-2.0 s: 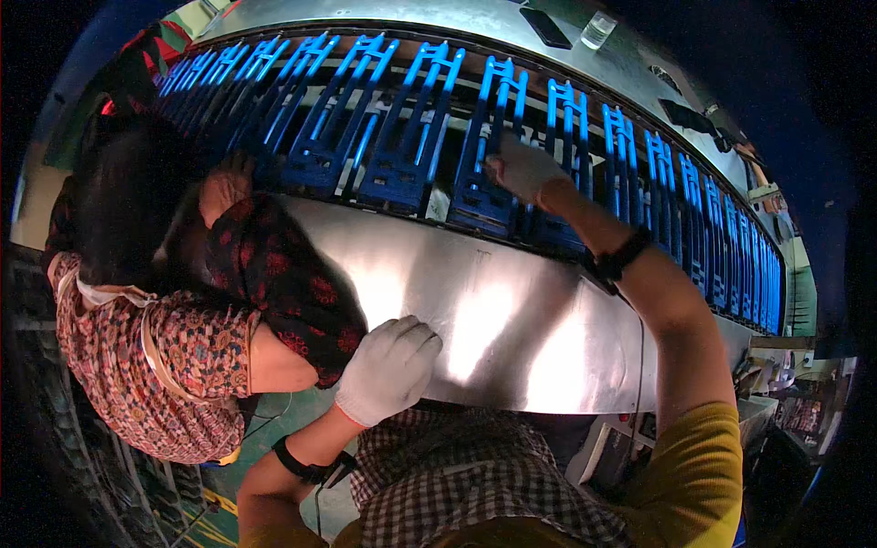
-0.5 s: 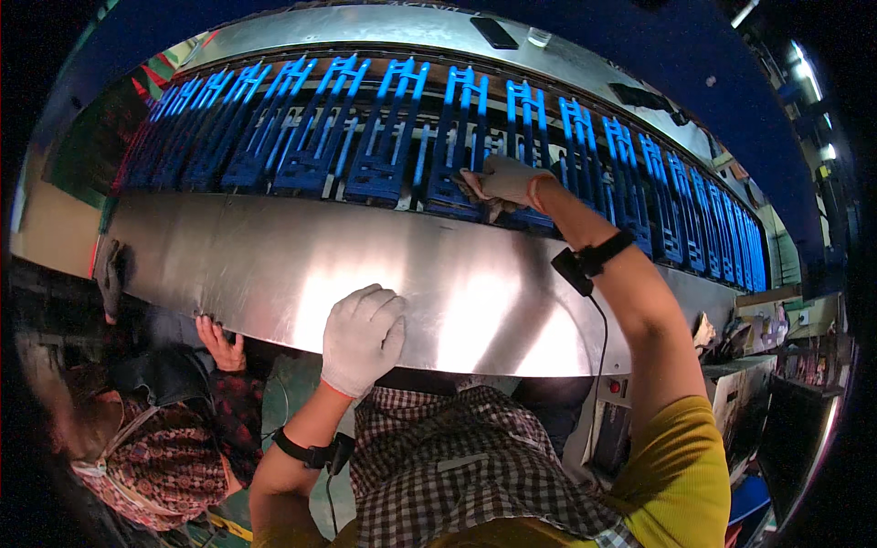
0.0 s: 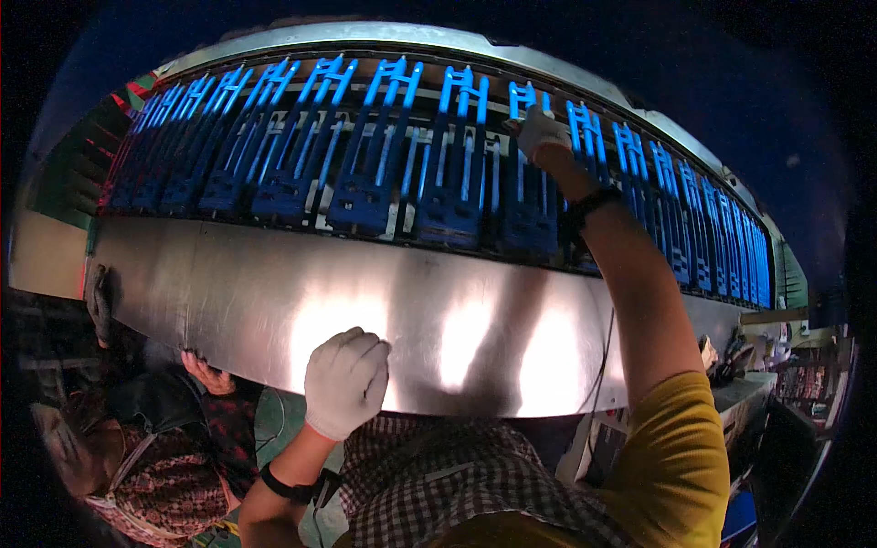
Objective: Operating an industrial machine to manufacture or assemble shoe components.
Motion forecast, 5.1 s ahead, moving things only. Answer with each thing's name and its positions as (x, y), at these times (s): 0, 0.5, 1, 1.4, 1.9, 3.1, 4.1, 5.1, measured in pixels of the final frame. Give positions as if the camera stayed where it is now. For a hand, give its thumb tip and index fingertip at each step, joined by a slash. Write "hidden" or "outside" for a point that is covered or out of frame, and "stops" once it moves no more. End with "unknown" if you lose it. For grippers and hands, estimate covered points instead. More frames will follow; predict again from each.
small brownish wiping rag: (514, 127) (520, 183) (519, 117) (522, 159) hidden hidden (567, 208) (505, 108)
right hand: (509, 131)/(525, 118) (514, 182)/(537, 179) (517, 119)/(536, 122) (519, 155)/(539, 155) (542, 138)/(561, 137) (552, 106)/(571, 115) (556, 202)/(569, 207) (501, 98)/(517, 105)

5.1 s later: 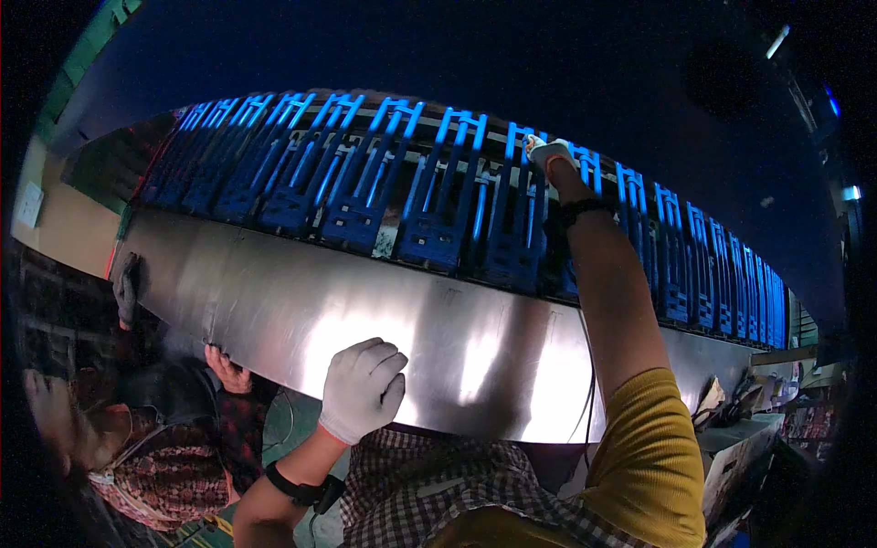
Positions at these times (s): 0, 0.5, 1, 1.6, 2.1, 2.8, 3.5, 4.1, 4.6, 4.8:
small brownish wiping rag: (534, 144) (540, 223) (470, 166) (472, 155) (474, 174) (474, 183) (458, 166) (458, 173) (470, 124) (480, 113)
right hand: (532, 134)/(546, 141) (530, 219)/(537, 224) (460, 159)/(481, 182) (462, 151)/(488, 154) (466, 170)/(488, 176) (467, 184)/(488, 179) (445, 160)/(478, 156) (442, 174)/(472, 168) (455, 123)/(484, 118) (473, 109)/(498, 114)

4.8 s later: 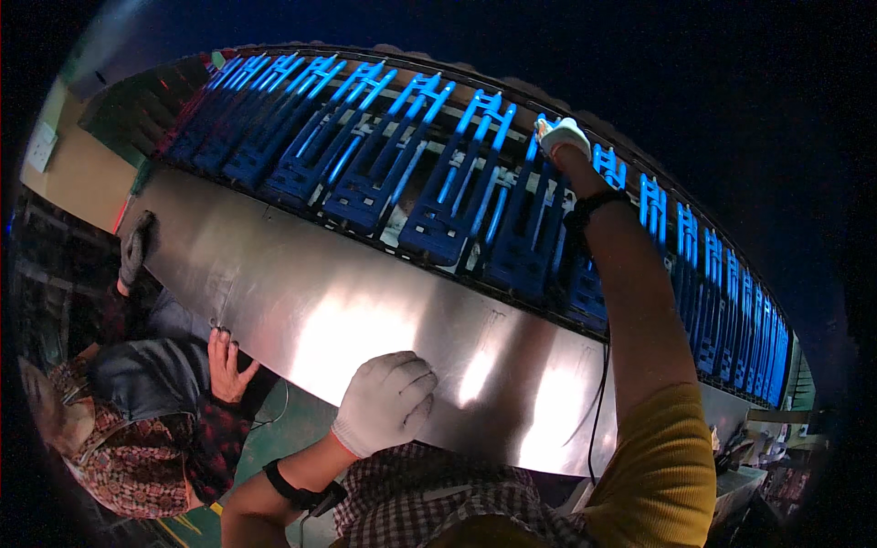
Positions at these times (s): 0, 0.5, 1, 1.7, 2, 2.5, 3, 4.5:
small brownish wiping rag: (544, 129) (556, 176) (540, 264) (547, 257) (546, 259) (549, 259) (552, 259) (562, 264)
left hand: (425, 398)/(435, 381) (425, 391)/(432, 376) (447, 382)/(448, 372) (450, 371)/(459, 368) (451, 373)/(459, 366) (451, 375)/(458, 369) (444, 370)/(453, 365) (441, 370)/(449, 365)
right hand: (540, 123)/(561, 134) (538, 159)/(557, 169) (533, 265)/(537, 250) (547, 254)/(564, 238) (550, 260)/(568, 233) (551, 257)/(568, 232) (551, 258)/(567, 242) (562, 262)/(576, 241)

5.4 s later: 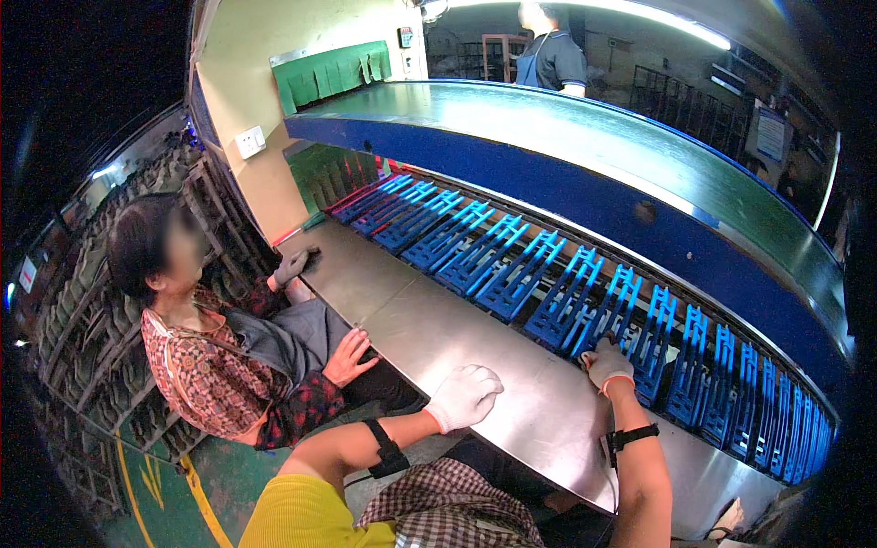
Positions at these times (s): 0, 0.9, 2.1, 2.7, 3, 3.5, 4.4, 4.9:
small brownish wiping rag: (586, 359) (589, 359) (596, 362) (598, 363) stops
right hand: (588, 357)/(605, 339) (594, 361)/(607, 342) (592, 357)/(610, 350) (598, 359)/(614, 351) (598, 359)/(614, 351) (603, 366)/(620, 343) (601, 364)/(617, 354) (605, 366)/(618, 356)

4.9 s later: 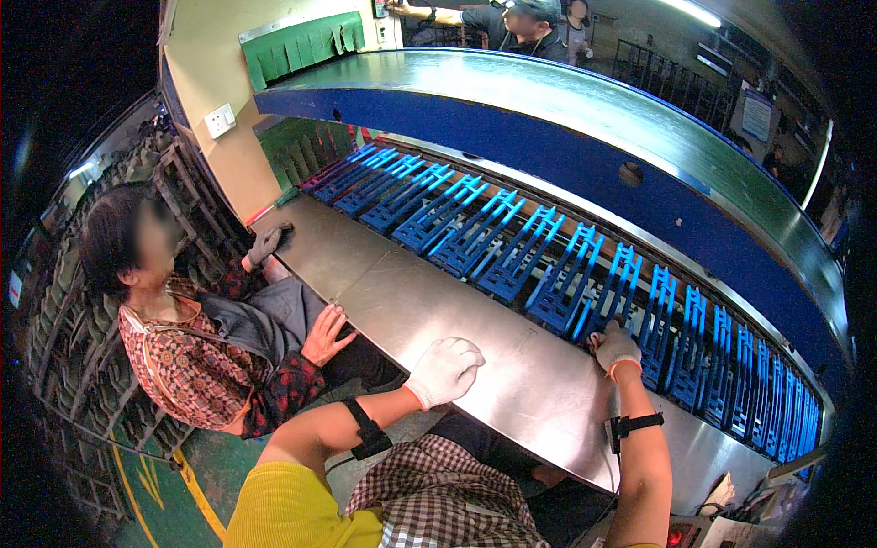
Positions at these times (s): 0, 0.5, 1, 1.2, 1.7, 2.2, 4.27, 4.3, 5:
small brownish wiping rag: (595, 340) (598, 343) (601, 343) (603, 344) (613, 344) (578, 289) hidden hidden (595, 322)
left hand: (473, 368)/(479, 365) (473, 369)/(478, 366) (472, 367)/(479, 363) (472, 367)/(479, 363) (470, 366)/(476, 364) (465, 369)/(475, 361) (459, 380)/(469, 370) stops
right hand: (596, 339)/(610, 329) (598, 341)/(611, 332) (602, 343)/(615, 335) (605, 338)/(623, 319) (612, 335)/(619, 339) (574, 281)/(590, 282) (583, 270)/(598, 268) (587, 267)/(602, 265) (586, 320)/(602, 317)

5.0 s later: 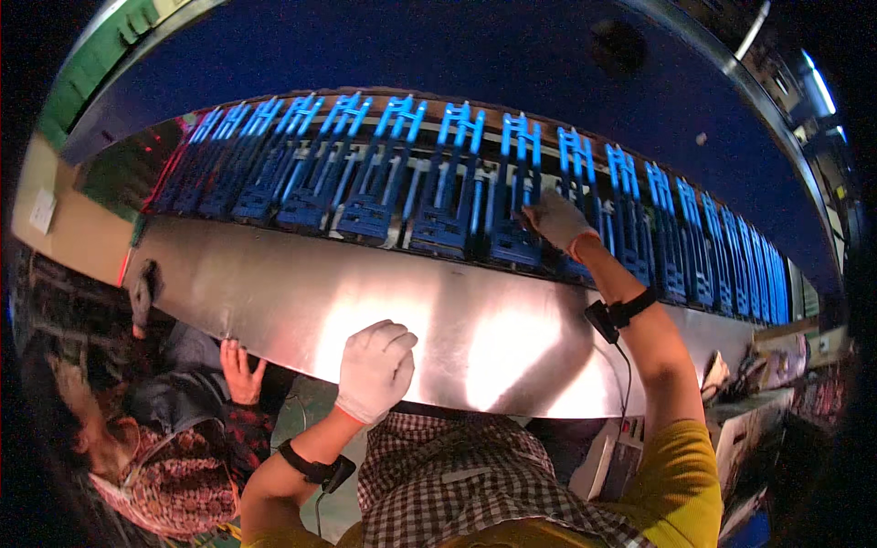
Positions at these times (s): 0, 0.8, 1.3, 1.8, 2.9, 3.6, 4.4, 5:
small brownish wiping rag: (530, 215) (526, 184) (513, 198) (499, 213) (518, 209) (539, 205) (551, 197) (557, 198)
left hand: (409, 356)/(415, 340) (402, 362)/(410, 343) (402, 361)/(411, 344) (392, 362)/(398, 350) (415, 364)/(416, 352) (428, 356)/(430, 344) (431, 321)/(440, 311) (429, 317)/(437, 308)
right hand: (520, 217)/(537, 205) (529, 167)/(544, 167) (545, 148)/(560, 151) (495, 217)/(500, 208) (506, 211)/(526, 174) (535, 201)/(558, 183) (547, 192)/(561, 177) (555, 194)/(569, 175)

